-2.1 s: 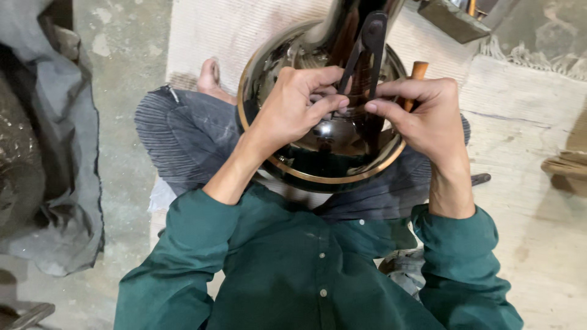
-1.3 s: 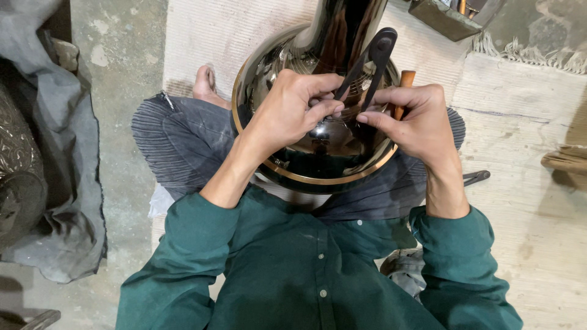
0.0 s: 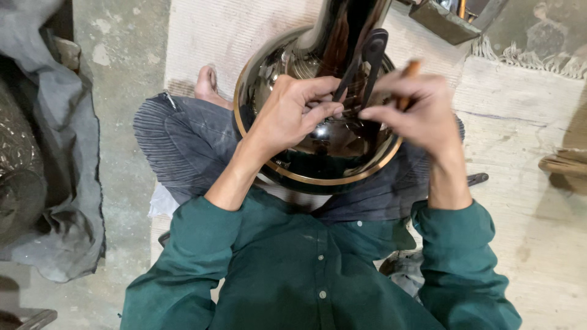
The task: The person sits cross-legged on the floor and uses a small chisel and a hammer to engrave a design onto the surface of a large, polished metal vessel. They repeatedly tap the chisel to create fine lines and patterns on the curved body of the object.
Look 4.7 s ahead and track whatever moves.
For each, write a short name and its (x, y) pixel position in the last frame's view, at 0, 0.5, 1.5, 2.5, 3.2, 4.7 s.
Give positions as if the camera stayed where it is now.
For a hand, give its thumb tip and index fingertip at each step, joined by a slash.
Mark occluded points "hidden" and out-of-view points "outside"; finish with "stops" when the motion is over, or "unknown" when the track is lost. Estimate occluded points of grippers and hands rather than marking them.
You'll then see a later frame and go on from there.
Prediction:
large polished metal vessel: (319, 101) (328, 90) (311, 102) stops
black metal dividers: (365, 64) (329, 44) (359, 51) (360, 60) (363, 62) (369, 67)
orange-handled engraving tool: (407, 79) (413, 73) (426, 61) (410, 69) (411, 71) (401, 79)
left hand: (340, 103)/(341, 97) (327, 97)/(331, 91) (338, 96)/(345, 90) (340, 98)/(349, 87) (342, 102)/(351, 85) (340, 104)/(351, 88)
right hand: (366, 102)/(374, 85) (358, 20)/outside (386, 84)/(386, 71) (369, 97)/(373, 89) (369, 98)/(375, 92) (360, 108)/(368, 90)

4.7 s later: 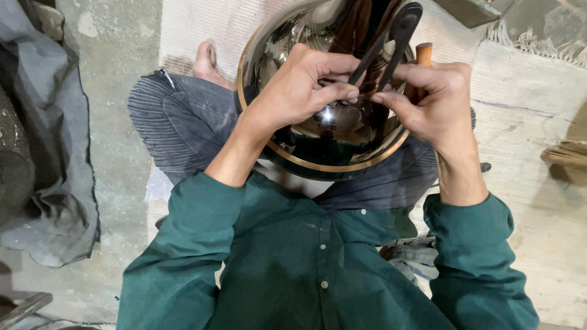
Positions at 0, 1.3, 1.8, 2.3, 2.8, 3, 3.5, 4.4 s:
large polished metal vessel: (326, 87) (334, 78) (337, 84) stops
black metal dividers: (390, 48) (377, 30) (396, 33) (394, 33) (394, 34) (394, 35) (394, 36) (411, 50)
orange-handled engraving tool: (423, 62) hidden (453, 43) (443, 49) (444, 49) (445, 49) (444, 51) (442, 59)
left hand: (356, 89)/(369, 71) (358, 83)/(363, 78) (372, 82)/(378, 73) (372, 81)/(374, 81) (371, 81)/(370, 83) (371, 82)/(371, 82) (370, 84)/(378, 76) (379, 88)/(389, 70)
right hand: (375, 93)/(385, 74) outside (405, 79)/(409, 67) (395, 84)/(400, 77) (395, 84)/(401, 78) (395, 84)/(402, 78) (395, 88)/(402, 81) (396, 95)/(400, 76)

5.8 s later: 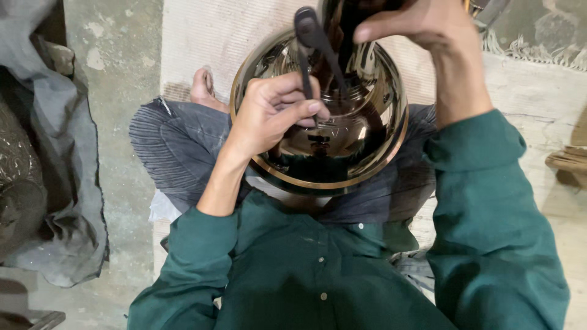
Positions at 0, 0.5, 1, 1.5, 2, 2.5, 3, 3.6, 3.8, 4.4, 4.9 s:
black metal dividers: (317, 51) (312, 55) (363, 59) (361, 61) (364, 62) (363, 63) (365, 63) (384, 74) (384, 75) (379, 74) (372, 69)
orange-handled engraving tool: hidden hidden (426, 66) (415, 71) (417, 72) (417, 71) (414, 70) (413, 77) (411, 79) (409, 82) (408, 76)
left hand: (316, 104)/(319, 100) (310, 105)/(314, 99) (343, 103)/(349, 96) (346, 103)/(345, 100) (346, 105)/(338, 107) (346, 104)/(343, 102) (346, 107)/(351, 92) (352, 113)/(354, 96) (351, 113)/(355, 95) (353, 112)/(358, 96) (352, 110)/(354, 101)
right hand: (367, 32)/(375, 8) (324, 14)/(348, 4) (382, 99)/(383, 88) (372, 106)/(377, 100) (373, 108)/(378, 102) (374, 104)/(379, 98) (372, 106)/(378, 98) (375, 115)/(379, 105) (376, 116)/(377, 103) (374, 114)/(373, 95) (376, 110)/(379, 95)

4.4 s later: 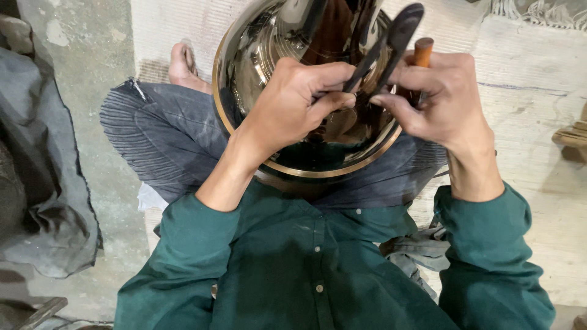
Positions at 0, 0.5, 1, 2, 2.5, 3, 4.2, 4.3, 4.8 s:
large polished metal vessel: (309, 87) (309, 87) (309, 87) (324, 74) (326, 75) (316, 74) stops
black metal dividers: (387, 50) (378, 43) (426, 59) (418, 154) (446, 162) (442, 74) (355, 28) stops
orange-handled engraving tool: (421, 58) (420, 51) (502, 85) (443, 176) (463, 177) (476, 107) (414, 57) stops
left hand: (356, 96)/(362, 77) (354, 93)/(357, 82) (347, 108)/(348, 78) outside outside (368, 83)/(363, 43) (337, 78)/(339, 46) stops
right hand: (378, 96)/(378, 74) (380, 92)/(385, 73) (437, 105)/(438, 104) (414, 176)/(410, 173) (433, 183)/(427, 179) (420, 121)/(418, 126) (361, 85)/(364, 70) stops

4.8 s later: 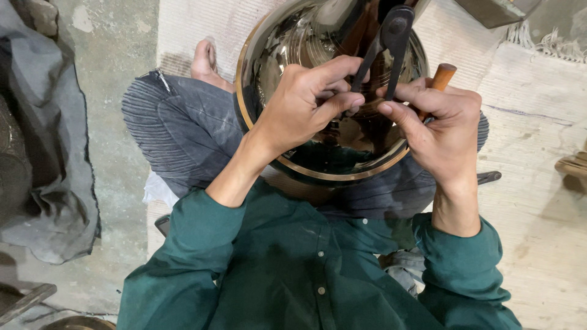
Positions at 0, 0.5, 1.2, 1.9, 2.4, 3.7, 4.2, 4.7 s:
large polished metal vessel: (331, 89) (331, 89) (331, 89) (331, 89) (331, 89) (345, 78) (347, 68) (346, 71)
black metal dividers: (385, 50) (393, 60) (401, 68) (386, 67) (484, 158) hidden (444, 170) (444, 170)
orange-handled engraving tool: (439, 82) (438, 79) (436, 84) (434, 78) (486, 179) (449, 150) (432, 131) (431, 132)
left hand: (361, 98)/(368, 66) (365, 102)/(369, 72) (368, 105)/(374, 74) (363, 107)/(369, 77) (392, 63)/outside (399, 21)/outside (245, 83)/(238, 74) (237, 84)/(241, 67)
right hand: (383, 103)/(386, 92) (387, 107)/(388, 93) (383, 109)/(388, 94) (383, 101)/(392, 86) (451, 175)/(449, 177) (398, 146)/(420, 123) (372, 120)/(383, 110) (371, 114)/(378, 117)

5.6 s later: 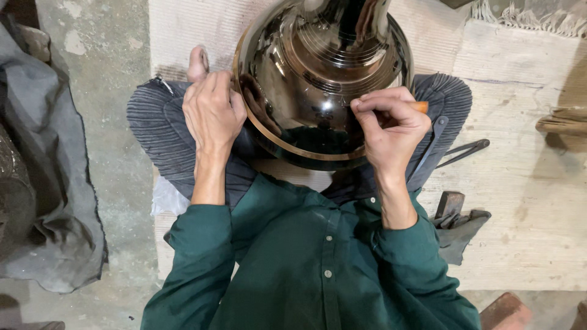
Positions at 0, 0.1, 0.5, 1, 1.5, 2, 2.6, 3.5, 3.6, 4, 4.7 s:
large polished metal vessel: (325, 75) (325, 75) (324, 81) (324, 83) (323, 88) (323, 88) (324, 91) (322, 92) (321, 90) (323, 88) (336, 80)
orange-handled engraving tool: (413, 107) (413, 107) (413, 111) (411, 115) (410, 121) (406, 130) (404, 136) (398, 146) (395, 149) (393, 151) (433, 158)
left hand: (228, 92)/(229, 79) (228, 93)/(229, 79) (227, 93)/(229, 81) (225, 91)/(228, 80) (226, 91)/(228, 77) (226, 91)/(227, 76) (226, 91)/(228, 77) (227, 92)/(227, 77) (226, 91)/(227, 76) (225, 89)/(228, 74) (235, 54)/(236, 42)
right hand: (354, 102)/(361, 104) (355, 101)/(361, 103) (354, 106)/(360, 110) (353, 108)/(359, 113) (352, 112)/(358, 119) (350, 122)/(355, 129) (351, 124)/(354, 134) (351, 137)/(350, 146) (350, 138)/(349, 147) (351, 143)/(347, 150) (397, 155)/(399, 152)

